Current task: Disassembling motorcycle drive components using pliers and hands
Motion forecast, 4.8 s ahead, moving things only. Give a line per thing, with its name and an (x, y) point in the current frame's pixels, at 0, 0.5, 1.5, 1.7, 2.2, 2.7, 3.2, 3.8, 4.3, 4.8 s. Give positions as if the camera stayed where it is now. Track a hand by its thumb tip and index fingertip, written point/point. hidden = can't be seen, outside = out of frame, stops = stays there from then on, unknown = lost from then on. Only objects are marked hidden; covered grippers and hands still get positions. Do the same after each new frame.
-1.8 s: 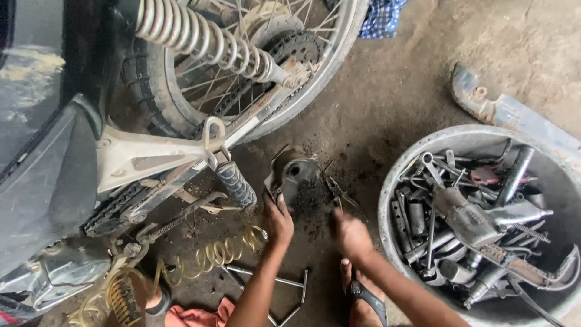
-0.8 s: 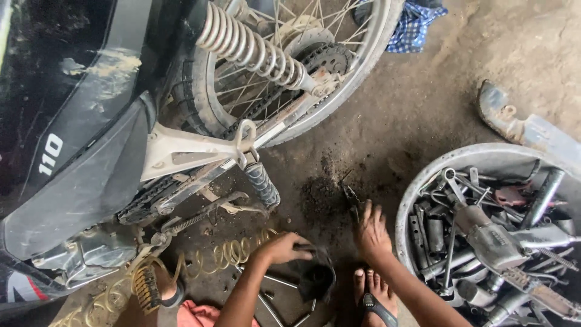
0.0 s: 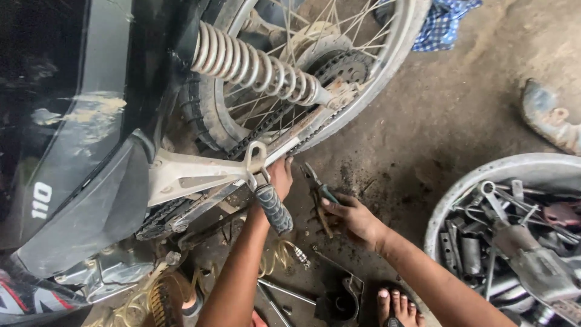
green-handled pliers: (320, 194) (302, 183) (299, 183) (299, 182) (301, 182) (325, 214) (331, 223) (310, 182) (305, 177) (308, 184)
left hand: (290, 156)/(287, 158) (286, 161)/(283, 160) (288, 176)/(285, 164) (291, 179)/(286, 163) (295, 180)/(287, 163) (293, 157)/(287, 147) (292, 154)/(292, 153) (272, 162)/(261, 157) stops
right hand: (323, 201)/(320, 204) (306, 185)/(302, 201) (303, 178)/(305, 194) (308, 177)/(308, 190) (313, 174)/(315, 187) (322, 219)/(320, 234) (327, 228)/(330, 239) (311, 179)/(309, 174) (300, 185)/(303, 184) (306, 191)/(308, 172)

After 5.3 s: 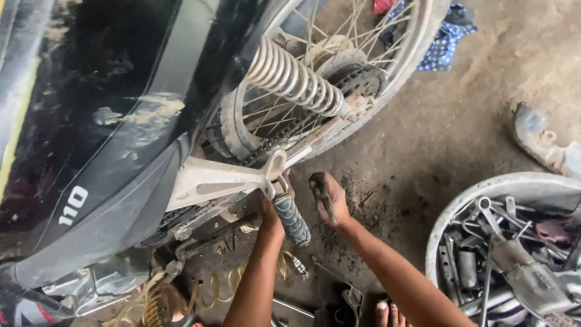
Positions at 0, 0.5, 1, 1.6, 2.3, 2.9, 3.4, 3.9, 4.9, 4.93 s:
green-handled pliers: (323, 193) (322, 183) (327, 187) (318, 179) (326, 192) (336, 199) (352, 207) stops
left hand: (283, 163)/(274, 161) (284, 163)/(275, 161) (284, 164)/(276, 164) (287, 165)/(281, 166) (289, 167)/(284, 170) (306, 174)/(308, 181) (293, 158)/(299, 168) (286, 166)/(289, 165) (301, 179)/(303, 192) (301, 179)/(300, 188)
right hand: (315, 183)/(308, 179) (316, 188)/(319, 173) (323, 193)/(327, 179) (317, 194)/(321, 189) (322, 187)/(321, 186) (328, 199)/(348, 194) (314, 153)/(313, 158) (317, 163)/(321, 178) (323, 169)/(325, 173) (327, 173)/(328, 178)

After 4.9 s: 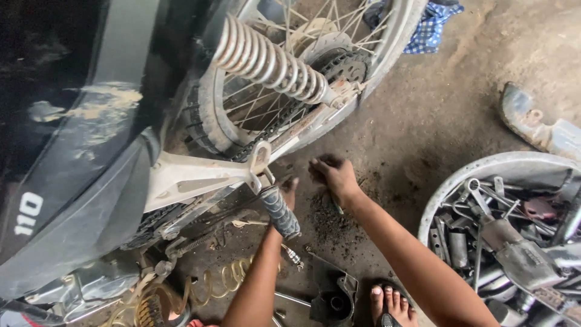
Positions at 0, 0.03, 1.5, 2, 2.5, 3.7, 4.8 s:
motorcycle drive chain: (278, 124) (278, 124) (297, 123) stops
small chain master link: hidden hidden (370, 230) (371, 238) (372, 234) (365, 238) (364, 245)
left hand: (289, 171)/(293, 184) (290, 171)/(290, 180) (369, 237)/(365, 231) (370, 244)/(370, 238) (375, 247)/(372, 239) (359, 244)/(361, 236) (359, 253)/(360, 239)
right hand: (311, 160)/(312, 164) (314, 165)/(316, 169) (375, 239)/(374, 233) (375, 247)/(376, 244) (374, 248)/(376, 241) (385, 245)/(387, 239) (382, 264)/(378, 258)

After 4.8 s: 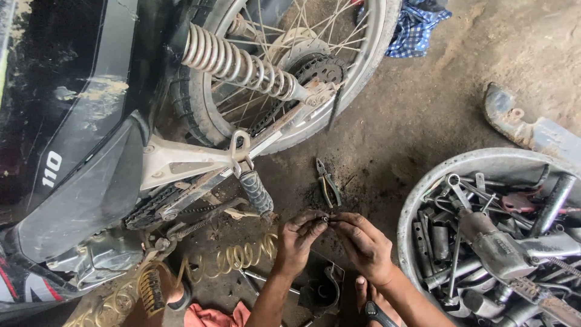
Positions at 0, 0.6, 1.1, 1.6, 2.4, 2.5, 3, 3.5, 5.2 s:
green-handled pliers: (326, 183) (326, 183) (326, 183) (326, 178) (350, 191) (360, 205) (339, 230) (335, 230) (366, 239)
small chain master link: (326, 218) (325, 219) (323, 223) (305, 221) (299, 231) (300, 229) (304, 233) (304, 235) hidden
left hand: (323, 226)/(325, 215) (322, 225)/(325, 217) (320, 228)/(326, 223) (302, 223)/(305, 228) (297, 235)/(301, 227) (300, 233)/(304, 225) (299, 235)/(301, 238) (303, 235)/(304, 240) (393, 265)/(409, 234)
right hand: (337, 232)/(334, 226) (334, 232)/(332, 229) (329, 232)/(330, 231) (325, 202)/(328, 203) (345, 215)/(351, 201) (353, 230)/(367, 195) (357, 231)/(356, 223) (355, 227)/(358, 223) (372, 298)/(366, 278)

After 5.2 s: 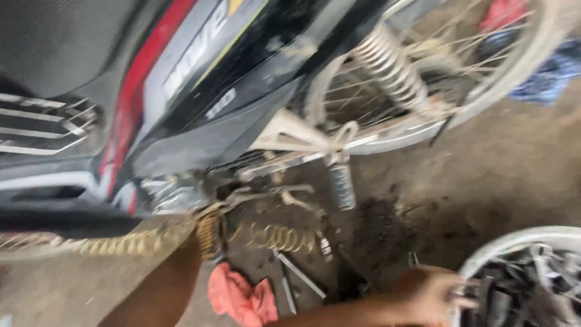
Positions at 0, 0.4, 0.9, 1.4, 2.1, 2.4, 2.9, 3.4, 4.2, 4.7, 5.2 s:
motorcycle drive chain: (440, 132) (440, 132) (440, 132) (440, 132) (440, 132) (440, 132) (390, 163) (388, 162) (380, 159) stops
left hand: (448, 310)/(475, 285) (340, 262)/(352, 248) (271, 300)/(280, 284) (218, 304)/(215, 288) (212, 278)/(207, 272) (199, 232)/(194, 229) (200, 202)/(196, 185) (200, 213)/(203, 189) (197, 212)/(195, 186) (204, 204)/(198, 184) (211, 205)/(209, 191)
right hand: outside/(397, 314) (438, 95)/(469, 37) outside (471, 105)/(494, 94) outside/(311, 303) (227, 266)/(232, 270) (216, 197)/(214, 189) (222, 196)/(225, 189) (216, 191)/(219, 186) (204, 190)/(207, 191) (210, 186)/(216, 193)

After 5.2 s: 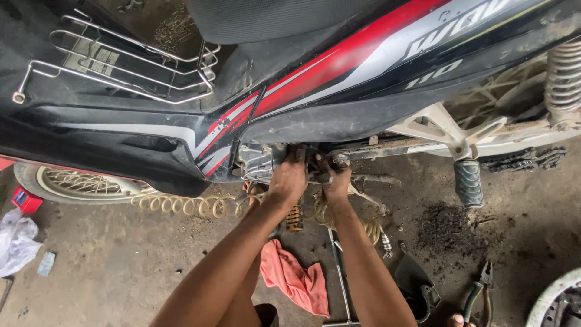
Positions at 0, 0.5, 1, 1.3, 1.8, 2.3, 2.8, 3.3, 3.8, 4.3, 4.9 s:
left hand: (302, 175)/(299, 161) (306, 174)/(303, 158) (305, 176)/(299, 152) (309, 172)/(302, 151) (310, 171)/(307, 150) (309, 165)/(305, 151) (310, 167)/(307, 150) (312, 169)/(307, 149) (312, 170)/(308, 149) (309, 176)/(307, 154) (312, 171)/(305, 153)

